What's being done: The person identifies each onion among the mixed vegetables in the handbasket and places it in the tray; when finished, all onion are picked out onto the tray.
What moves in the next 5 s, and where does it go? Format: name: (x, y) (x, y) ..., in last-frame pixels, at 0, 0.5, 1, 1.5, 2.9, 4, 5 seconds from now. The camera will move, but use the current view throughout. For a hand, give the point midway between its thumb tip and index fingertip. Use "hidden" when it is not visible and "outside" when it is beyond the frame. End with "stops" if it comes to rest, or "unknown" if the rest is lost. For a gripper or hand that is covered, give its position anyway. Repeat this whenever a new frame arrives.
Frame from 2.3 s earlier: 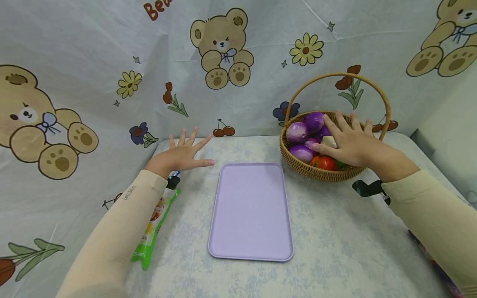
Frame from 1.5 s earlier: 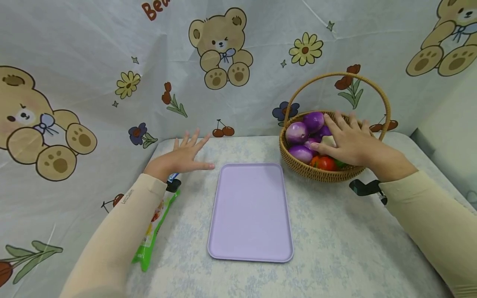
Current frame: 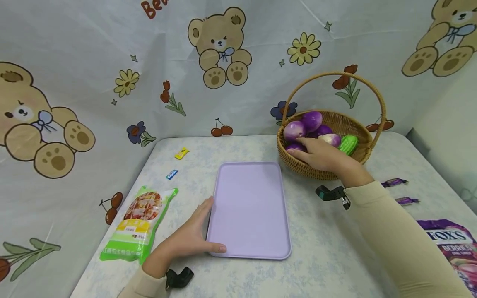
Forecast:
large purple onion: (295, 150) (296, 149) (294, 146) (291, 138) (269, 222) (274, 234) (277, 239)
right hand: (295, 145) (298, 146) (299, 141) (297, 137) (273, 227) (275, 238) (282, 219)

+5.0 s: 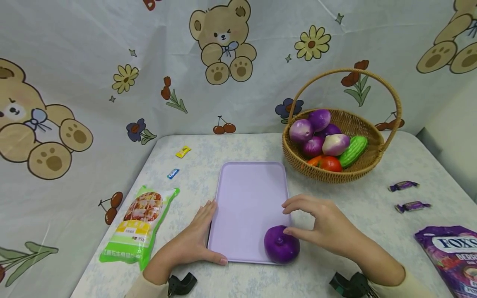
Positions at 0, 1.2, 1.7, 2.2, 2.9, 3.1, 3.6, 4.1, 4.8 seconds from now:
white and purple onion: (335, 145) (335, 145) (335, 145) (335, 145) (330, 144) (331, 144) (330, 143) (330, 143) (320, 138)
right hand: (288, 225) (311, 121) (329, 114) (327, 124) (327, 136) (327, 138) (326, 141) (326, 142) (316, 135)

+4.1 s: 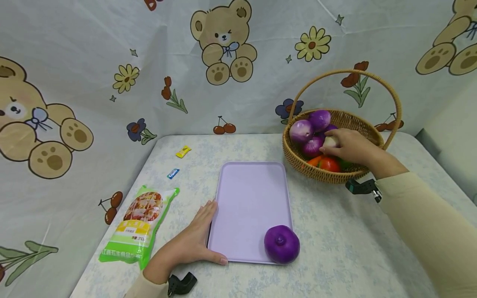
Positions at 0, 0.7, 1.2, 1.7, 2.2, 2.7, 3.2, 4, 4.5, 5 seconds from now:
white and purple onion: (330, 143) (321, 138) (292, 150) (274, 184) (269, 202) (273, 205) (277, 209) stops
right hand: (326, 142) (316, 135) (286, 151) (267, 186) (263, 203) (267, 206) (269, 204) (272, 196) (277, 170) (294, 131)

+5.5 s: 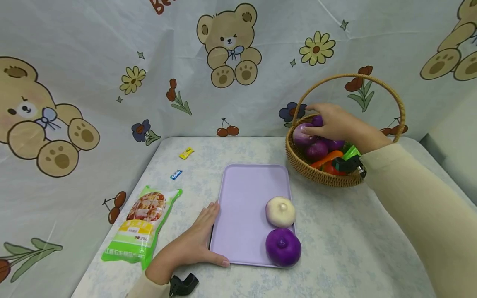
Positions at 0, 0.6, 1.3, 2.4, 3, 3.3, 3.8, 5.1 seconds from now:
pale purple onion: (303, 135) (303, 135) (303, 134) (303, 134) (304, 134) (303, 132) (302, 130) (267, 172)
right hand: (307, 120) (304, 124) (302, 132) (304, 132) (306, 131) (307, 129) (306, 128) (269, 171)

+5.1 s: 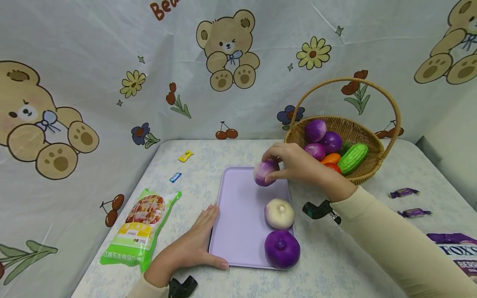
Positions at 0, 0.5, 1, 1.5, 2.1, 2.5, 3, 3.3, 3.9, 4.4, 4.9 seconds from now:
pale purple onion: (266, 173) (267, 186) (270, 188) (269, 186) (271, 183) stops
right hand: (268, 173) (267, 186) (269, 186) (270, 183) (271, 180) (272, 179) (271, 159) (289, 133) (309, 112) (312, 116) (314, 122)

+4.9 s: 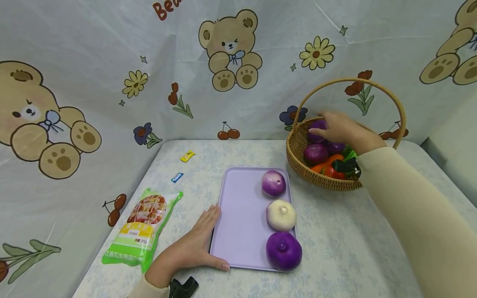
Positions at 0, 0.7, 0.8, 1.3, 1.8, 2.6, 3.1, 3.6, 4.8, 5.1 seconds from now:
deep purple onion: (317, 131) (316, 131) (316, 131) (319, 129) (309, 130) (270, 164) (251, 200) (246, 224) (243, 237) (248, 239)
right hand: (317, 123) (317, 128) (317, 128) (318, 126) (310, 128) (271, 163) (253, 201) (247, 227) (247, 238) (248, 237)

